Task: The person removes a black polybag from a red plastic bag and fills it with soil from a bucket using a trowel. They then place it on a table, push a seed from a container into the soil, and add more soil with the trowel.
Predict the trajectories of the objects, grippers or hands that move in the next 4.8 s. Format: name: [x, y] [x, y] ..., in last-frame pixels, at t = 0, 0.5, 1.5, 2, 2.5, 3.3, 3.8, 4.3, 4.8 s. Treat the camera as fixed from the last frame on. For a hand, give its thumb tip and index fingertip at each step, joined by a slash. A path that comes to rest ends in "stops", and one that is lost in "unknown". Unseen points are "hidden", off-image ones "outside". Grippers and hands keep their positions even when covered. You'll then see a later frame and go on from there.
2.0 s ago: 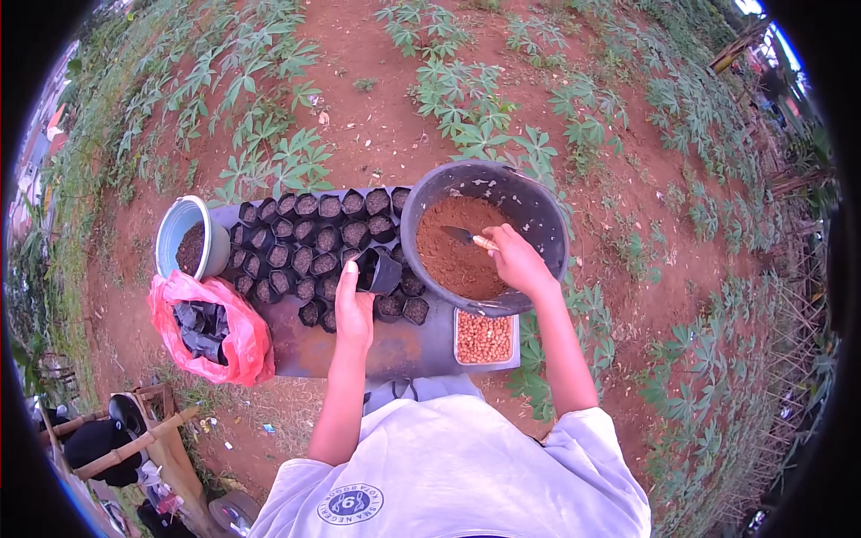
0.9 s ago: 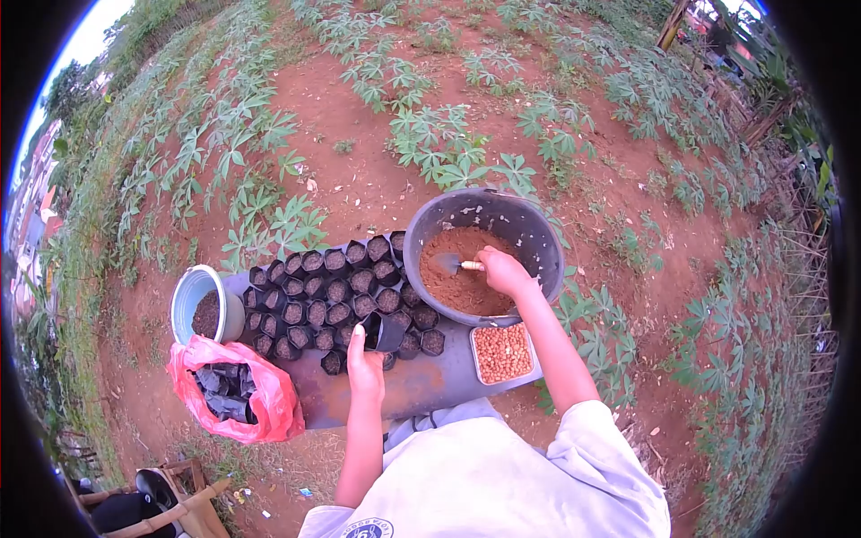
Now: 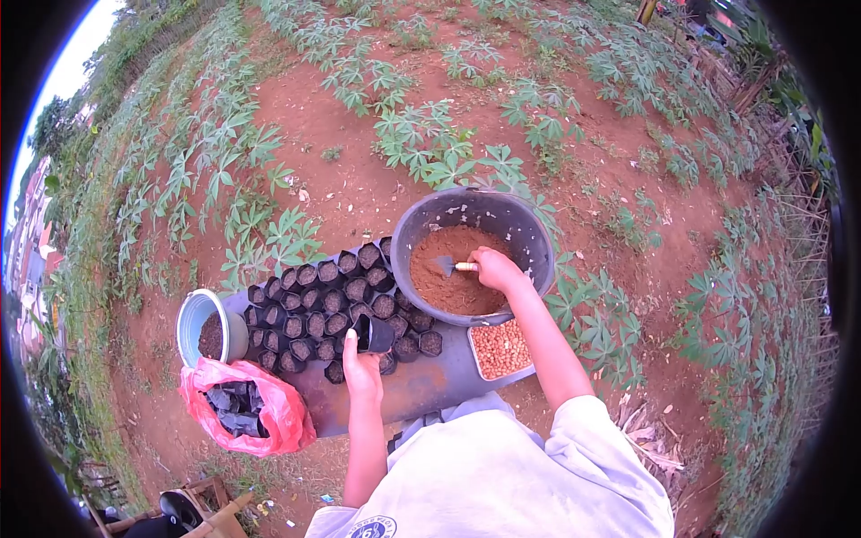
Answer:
small black polybag: [374, 335] [387, 319] [434, 295] [490, 293] [499, 301] [484, 300] [458, 291] [369, 323] [349, 337]
small trowel with wooden handle: [456, 266] [458, 267] [537, 261] [541, 288] [534, 296] [525, 290] [528, 279] [470, 290] [470, 304]
left hand: [349, 332]/[366, 322] [361, 316]/[378, 306] [418, 293]/[422, 283] [485, 292]/[473, 279] [491, 300]/[479, 288] [475, 298]/[463, 287] [446, 291]/[441, 283] [348, 325]/[356, 315] [331, 333]/[341, 325]
right hand: [475, 269]/[472, 265] [477, 270]/[474, 268] [580, 264]/[563, 251] [585, 290]/[564, 276] [552, 297]/[536, 263] [529, 298]/[526, 279] [547, 280]/[553, 267] [487, 302]/[493, 291] [490, 320]/[492, 310]

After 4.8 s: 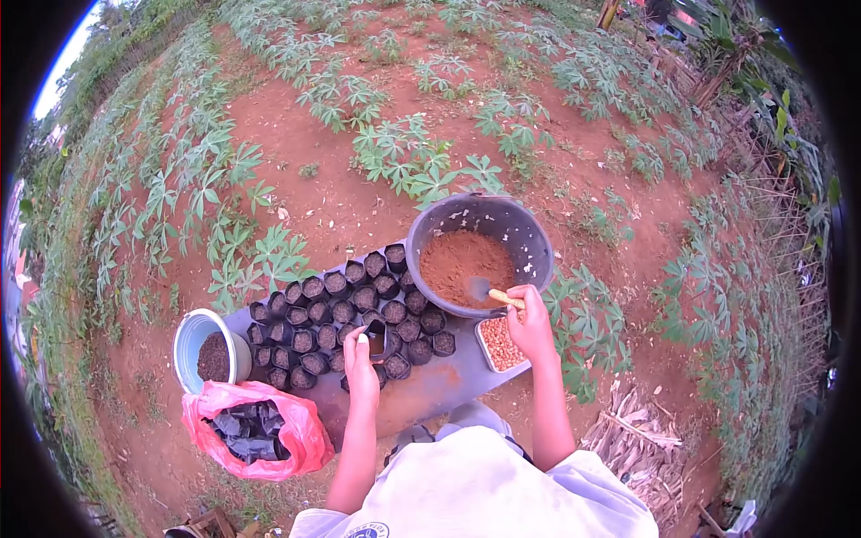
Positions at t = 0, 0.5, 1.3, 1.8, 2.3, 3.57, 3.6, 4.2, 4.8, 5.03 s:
small black polybag: [378, 340] [399, 330] [437, 351] [457, 339] [453, 342] [435, 343] [435, 343] [443, 338] stops
small trowel with wooden handle: [494, 295] [499, 249] [497, 255] [500, 271] [495, 260] [475, 251] stops
left hand: [360, 338]/[367, 329] [386, 330]/[390, 322] [419, 350]/[424, 341] [440, 336]/[446, 330] [435, 341]/[441, 333] [416, 344]/[421, 335] [416, 343]/[422, 335] [425, 339]/[430, 332] stops
right hand: [513, 308]/[515, 297] [518, 259]/[508, 237] [505, 253]/[502, 248] [508, 284]/[508, 270] [513, 261]/[506, 257] [498, 253]/[493, 245] stops

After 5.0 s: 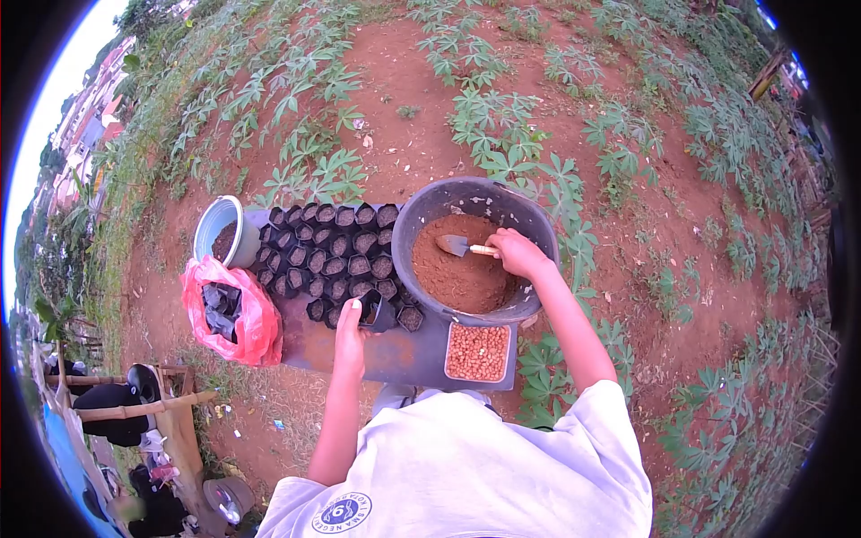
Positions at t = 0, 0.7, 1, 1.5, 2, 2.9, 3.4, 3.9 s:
small black polybag: [377, 311] [390, 288] [409, 287] [411, 291] [413, 308] [381, 322] [362, 304] [356, 294]
small trowel with wooden handle: [471, 247] [489, 251] [481, 274] [443, 293] [424, 304] [492, 263] [473, 243] [474, 246]
left hand: [354, 301]/[369, 297] [371, 275]/[387, 273] [393, 276]/[403, 269] [393, 291]/[396, 277] [394, 298]/[410, 290] [359, 315]/[376, 311] [338, 295]/[357, 294] [334, 283]/[352, 282]
right hand: [500, 255]/[493, 249] [536, 259]/[519, 245] [535, 281]/[517, 267] [493, 299]/[481, 289] [421, 309]/[415, 284] [507, 268]/[508, 254] [500, 244]/[499, 235] [497, 253]/[499, 239]

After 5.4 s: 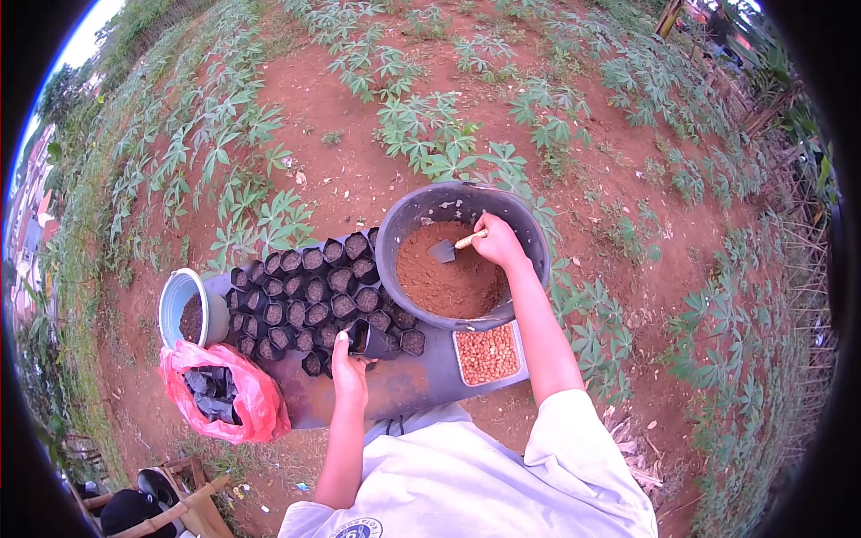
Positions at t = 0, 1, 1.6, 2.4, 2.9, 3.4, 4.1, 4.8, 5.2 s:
small black polybag: hidden [353, 344] [352, 340] [361, 334] [362, 321] [373, 313] [436, 291] [488, 312] [505, 328]
small trowel with wooden handle: [457, 245] [459, 255] [465, 258] [465, 249] [457, 250] [475, 254] [532, 257] [549, 301] [553, 314]
right hand: [477, 239]/[481, 233] [477, 242]/[480, 239] [483, 235]/[483, 237] [486, 229]/[487, 230] [482, 228]/[482, 229] [515, 249]/[510, 243] [583, 250]/[577, 249] [582, 290]/[580, 283] [565, 301]/[564, 291]

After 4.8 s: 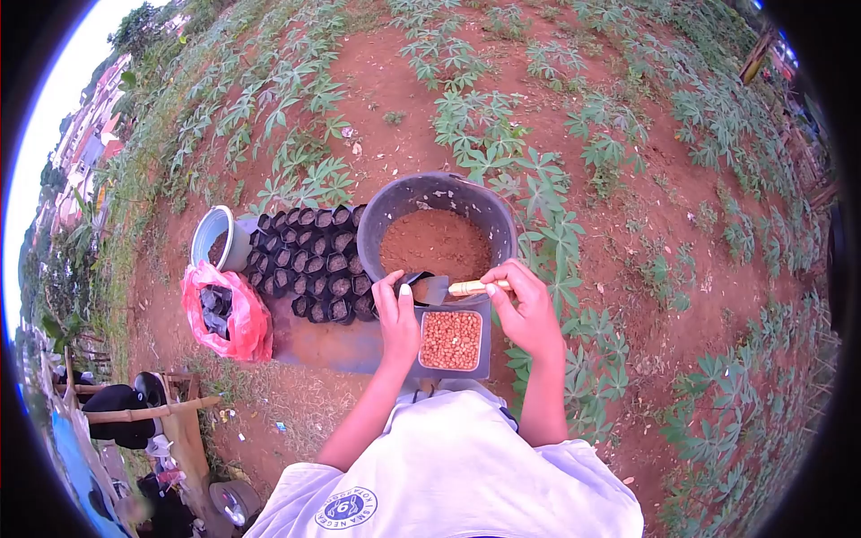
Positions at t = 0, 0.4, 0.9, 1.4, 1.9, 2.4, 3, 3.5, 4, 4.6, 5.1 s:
small black polybag: [416, 289] [425, 308] [433, 314] [424, 305] [422, 305] [403, 298] [342, 291] [325, 280] [343, 287] [365, 287] [364, 298]
small trowel with wooden handle: [451, 289] [440, 299] [443, 297] [442, 291] [435, 289] [420, 281] [425, 238] [424, 232] [439, 240] stops
left hand: [402, 289]/[402, 276] [411, 308]/[413, 293] [432, 315]/[425, 294] [423, 304]/[412, 286] [415, 303]/[420, 292] [399, 299]/[399, 289] [329, 282]/[338, 275] [313, 275]/[321, 267] [330, 279]/[337, 269] [354, 280]/[360, 273] [352, 292]/[358, 283]
right hand: [491, 289]/[491, 282] [458, 292]/[458, 281] [448, 286]/[453, 272] [448, 285]/[459, 274] [439, 288]/[453, 276] [441, 278]/[452, 269] [449, 247]/[448, 236] [447, 241]/[449, 232] [467, 254]/[457, 236] [466, 245]/[457, 227] [459, 247]/[456, 242]

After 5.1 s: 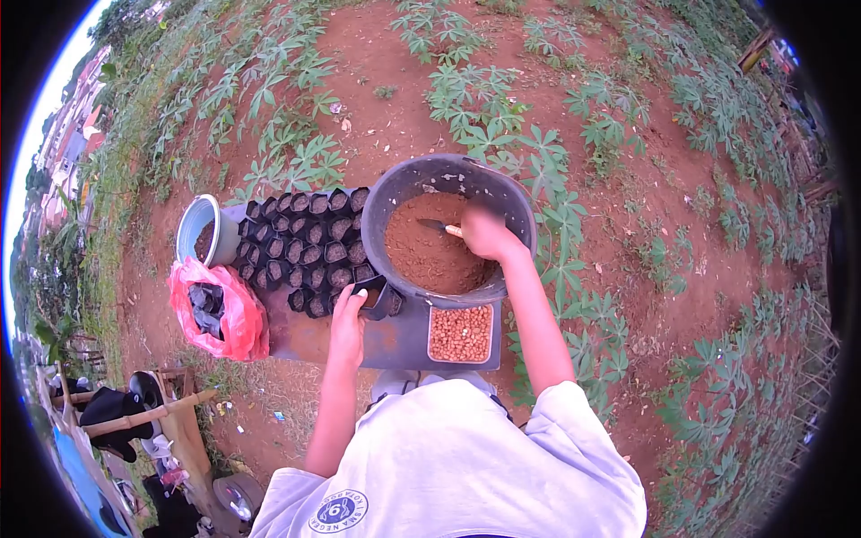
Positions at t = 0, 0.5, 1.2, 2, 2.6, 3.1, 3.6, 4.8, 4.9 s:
small black polybag: [374, 297] [364, 297] [346, 292] [319, 277] [323, 282] [350, 290] [352, 291] [382, 287] [381, 288]
small trowel with wooden handle: [447, 229] [448, 230] [444, 236] [440, 237] [448, 233] [453, 233] [455, 224] [393, 290] [388, 292]
left hand: [362, 292]/[366, 281] [353, 293]/[358, 280] [334, 288]/[340, 277] [307, 274]/[313, 263] [309, 280]/[315, 267] [334, 282]/[341, 273] [337, 285]/[342, 273] [364, 286]/[364, 270] [363, 286]/[364, 271]
right hand: [473, 236]/[468, 230] [474, 236]/[469, 231] [471, 238]/[467, 236] [472, 241]/[466, 237] [479, 240]/[473, 233] [487, 235]/[478, 229] [488, 226]/[483, 222] [420, 291]/[417, 278] [413, 291]/[412, 279]

